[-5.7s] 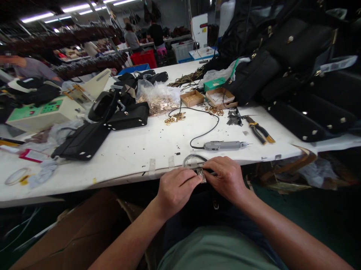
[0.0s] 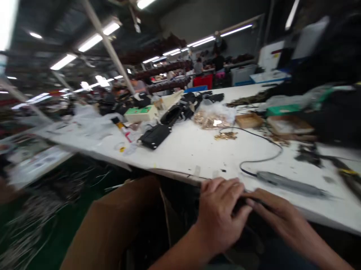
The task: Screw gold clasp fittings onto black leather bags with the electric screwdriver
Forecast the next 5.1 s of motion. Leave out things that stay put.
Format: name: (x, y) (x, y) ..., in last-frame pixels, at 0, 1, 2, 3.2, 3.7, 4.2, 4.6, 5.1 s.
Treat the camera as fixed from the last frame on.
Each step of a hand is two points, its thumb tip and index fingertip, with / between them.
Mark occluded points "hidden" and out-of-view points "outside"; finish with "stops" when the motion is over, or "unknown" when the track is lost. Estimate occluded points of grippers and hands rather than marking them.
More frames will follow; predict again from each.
black leather bag with cream lining: (243, 244) (254, 212) (253, 210) (244, 198) (248, 201) (251, 204) (256, 202) (253, 198)
left hand: (252, 208)/(251, 187) (258, 183)/(259, 184) (267, 188)/(266, 191) (252, 187)/(247, 181) unknown

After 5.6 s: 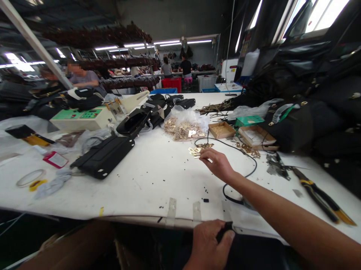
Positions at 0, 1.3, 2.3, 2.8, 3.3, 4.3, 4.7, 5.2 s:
black leather bag with cream lining: (253, 252) outside outside outside outside (237, 267) outside outside
gold clasp backing plate: (200, 157) (242, 227) (250, 226) (248, 223) (246, 221) (242, 224) (241, 225) (239, 222)
left hand: (228, 234)/(230, 235) (237, 231)/(235, 239) (250, 236)/(247, 228) unknown
right hand: (201, 157)/(200, 158) (247, 231)/(242, 229) (244, 231)/(238, 228) unknown

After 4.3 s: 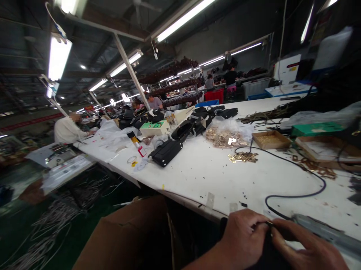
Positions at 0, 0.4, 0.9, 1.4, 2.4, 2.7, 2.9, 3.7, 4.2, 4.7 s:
black leather bag with cream lining: (270, 256) outside outside outside outside outside outside outside stops
left hand: (266, 228)/(278, 226) (272, 225)/(281, 224) (273, 224)/(280, 222) (276, 226)/(282, 223) (275, 223)/(281, 223) (275, 223)/(281, 222) (276, 226)/(282, 221) (276, 225)/(284, 224) (278, 225)/(287, 222) (278, 224)/(282, 220)

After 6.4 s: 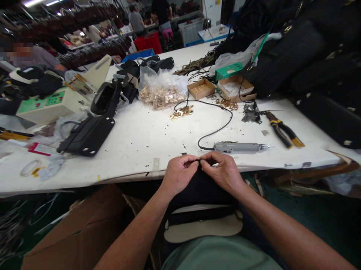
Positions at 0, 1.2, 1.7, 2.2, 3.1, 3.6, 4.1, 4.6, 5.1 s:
black leather bag with cream lining: (203, 203) (204, 204) (204, 205) (204, 206) (203, 204) (202, 200) (208, 197) (206, 197) (205, 197)
left hand: (198, 163)/(202, 160) (199, 162)/(200, 158) (198, 163)/(199, 160) (197, 163)/(198, 154) (199, 161)/(198, 152) (197, 159)/(196, 153) (197, 178)/(200, 172) (195, 175)/(200, 169) (195, 175)/(199, 168)
right hand: (203, 162)/(200, 162) (201, 159)/(199, 161) (202, 161)/(199, 163) (202, 161)/(200, 164) (210, 161)/(207, 159) (200, 158)/(199, 160) (199, 156)/(197, 158) (198, 155)/(197, 155) (201, 160)/(198, 156)

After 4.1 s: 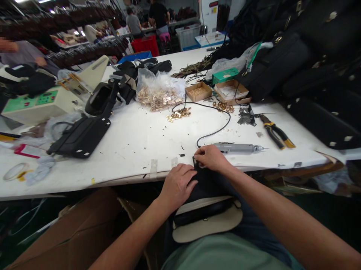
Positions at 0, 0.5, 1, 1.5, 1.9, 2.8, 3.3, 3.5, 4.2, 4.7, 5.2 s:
left hand: (196, 179)/(198, 173) (194, 176)/(198, 170) (194, 176)/(198, 169) (193, 175)/(198, 169) (195, 167)/(196, 165) stops

